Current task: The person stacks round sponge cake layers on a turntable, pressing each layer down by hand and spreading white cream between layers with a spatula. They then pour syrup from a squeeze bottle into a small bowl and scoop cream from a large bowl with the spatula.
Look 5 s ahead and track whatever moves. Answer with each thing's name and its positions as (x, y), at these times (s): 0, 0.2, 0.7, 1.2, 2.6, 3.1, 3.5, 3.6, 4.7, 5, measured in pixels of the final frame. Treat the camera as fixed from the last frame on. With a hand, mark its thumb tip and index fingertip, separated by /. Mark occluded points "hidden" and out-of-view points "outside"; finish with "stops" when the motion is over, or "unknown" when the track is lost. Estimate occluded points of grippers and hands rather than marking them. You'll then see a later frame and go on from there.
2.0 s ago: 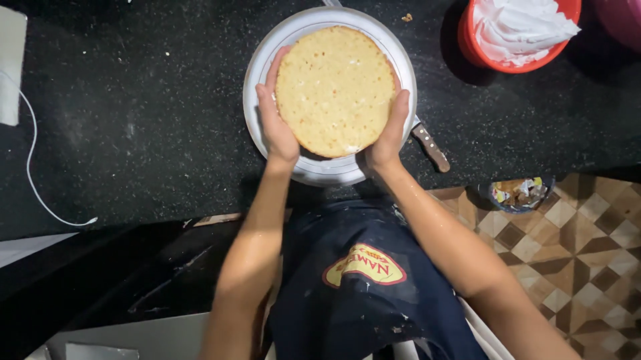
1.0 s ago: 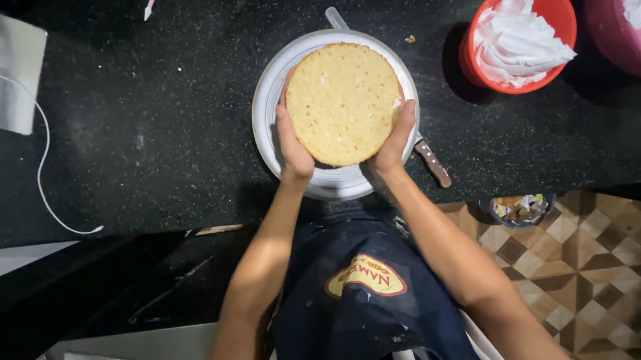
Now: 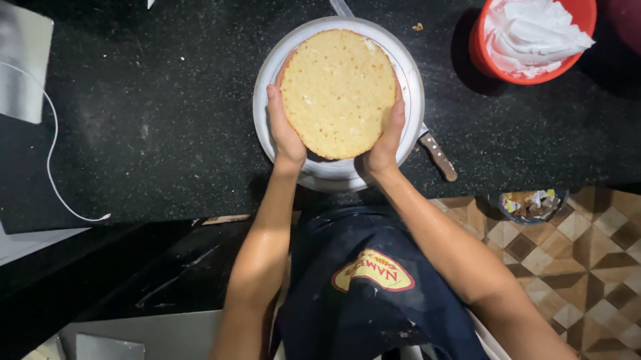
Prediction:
left hand: (267, 87)/(295, 56) (267, 90)/(295, 59) (253, 83)/(288, 50) (247, 109)/(269, 72) (257, 123)/(279, 82) (267, 94)/(291, 57) (269, 100)/(296, 69) (271, 101)/(298, 70) (377, 218)/(380, 204) (397, 219)/(395, 205)
right hand: (401, 101)/(385, 66) (406, 96)/(381, 62) (412, 97)/(384, 68) (431, 79)/(394, 50) (434, 79)/(395, 53) (421, 76)/(383, 48) (351, 132)/(358, 76) (334, 142)/(339, 81) (458, 156)/(472, 123) (468, 192)/(478, 162)

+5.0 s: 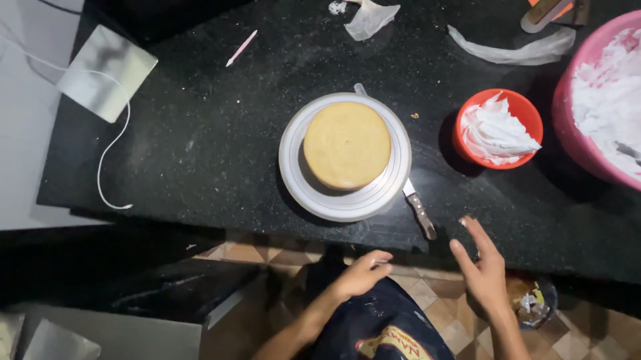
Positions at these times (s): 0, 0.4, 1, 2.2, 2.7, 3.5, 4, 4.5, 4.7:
round silver cake turntable: (345, 157) (345, 157) (349, 157) (340, 144) (343, 140) (348, 136) (344, 141) (349, 143) (349, 144)
left hand: (391, 269)/(392, 258) (382, 273)/(381, 262) (308, 204)/(310, 206) (298, 122)/(325, 112) (306, 113)/(332, 104) (308, 111)/(335, 102) (301, 110)/(328, 103) (304, 124)/(327, 113) (303, 116)/(328, 106)
right hand: (454, 245)/(466, 222) (460, 282)/(469, 261) (416, 312)/(415, 288) (401, 150)/(384, 130) (406, 146)/(388, 126) (406, 140)/(396, 119) (407, 150)/(398, 129) (420, 143)/(407, 121) (413, 159)/(404, 135)

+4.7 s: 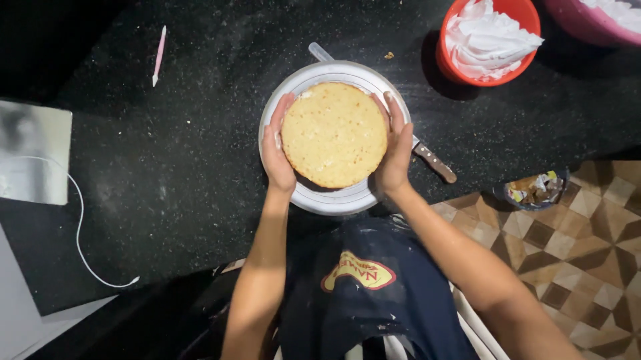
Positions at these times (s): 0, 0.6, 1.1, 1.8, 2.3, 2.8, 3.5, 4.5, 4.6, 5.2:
left hand: (267, 126)/(287, 97) (266, 145)/(280, 112) (277, 130)/(294, 96) (284, 132)/(296, 102) (273, 128)/(288, 99) (291, 137)/(293, 106) (283, 132)/(297, 104) (378, 251)/(385, 249) (379, 247)/(386, 238) (344, 223)/(348, 211)
right hand: (413, 123)/(388, 92) (421, 110)/(390, 80) (405, 114)/(374, 82) (401, 122)/(369, 96) (406, 124)/(376, 97) (360, 149)/(359, 99) (334, 179)/(333, 115) (457, 161)/(446, 146) (450, 166)/(440, 151) (440, 171)/(435, 157)

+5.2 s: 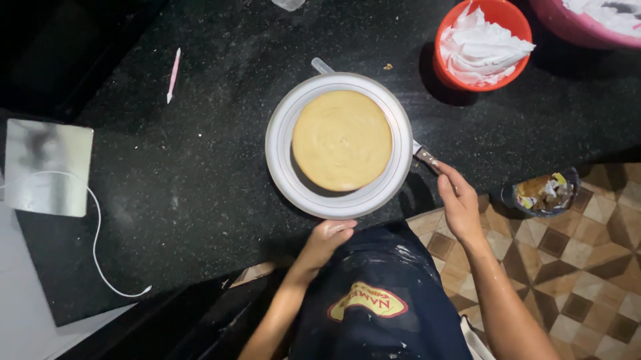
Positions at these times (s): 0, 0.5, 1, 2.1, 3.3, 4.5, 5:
round layered sponge cake: (342, 141) (340, 145) (330, 147) (331, 154) (333, 154) stops
left hand: (350, 233)/(353, 222) (315, 215)/(320, 210) (326, 221)/(330, 216) (293, 209)/(296, 206) (276, 192)/(274, 181) (275, 153)/(297, 125) (276, 154)/(296, 127)
right hand: (441, 177)/(436, 164) (446, 174)/(440, 162) (437, 163)/(429, 151) (433, 150)/(421, 141) (416, 142)/(399, 130) (391, 144)/(369, 119) (390, 145)/(368, 119)

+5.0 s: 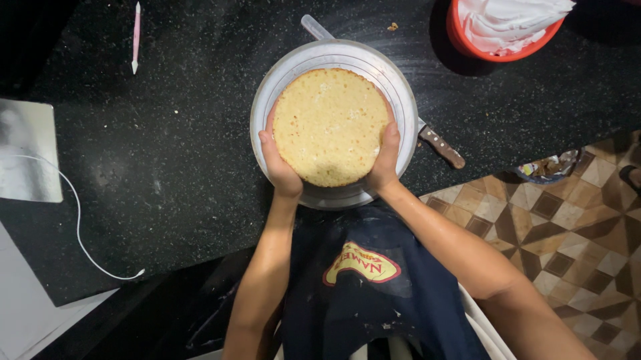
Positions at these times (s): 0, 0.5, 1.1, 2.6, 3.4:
round layered sponge cake: (330, 127) (333, 126) (331, 130) (331, 117) (361, 98)
left hand: (260, 131)/(285, 97) (268, 140)/(281, 103) (261, 125)/(290, 90) (268, 114)/(289, 81) (346, 211)/(351, 201)
right hand: (395, 124)/(369, 90) (405, 109)/(372, 80) (400, 112)/(368, 87) (403, 111)/(375, 79) (451, 168)/(454, 152)

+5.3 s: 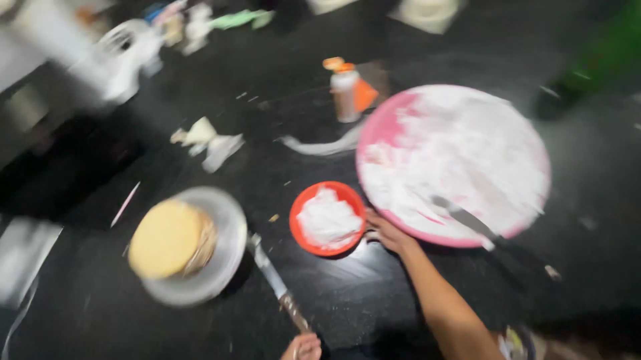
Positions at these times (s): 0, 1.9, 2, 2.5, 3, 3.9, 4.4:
long knife with wooden handle: (274, 280) (274, 280) (274, 280) (274, 280) (294, 266) (397, 217) (397, 217)
dark striped cloth: hidden hidden outside outside (237, 305) (315, 284) (280, 261)
metal spatula with black handle: (481, 228) (481, 228) (481, 228) (481, 228) (481, 228) (544, 223) (549, 312)
left hand: (318, 345)/(315, 328) outside outside outside (270, 311)/(243, 300) (340, 320)/(334, 290) (292, 265)/(273, 246)
right hand: (366, 214)/(357, 212) outside outside outside (311, 306)/(306, 277) (603, 230)/(597, 205) outside/(585, 325)

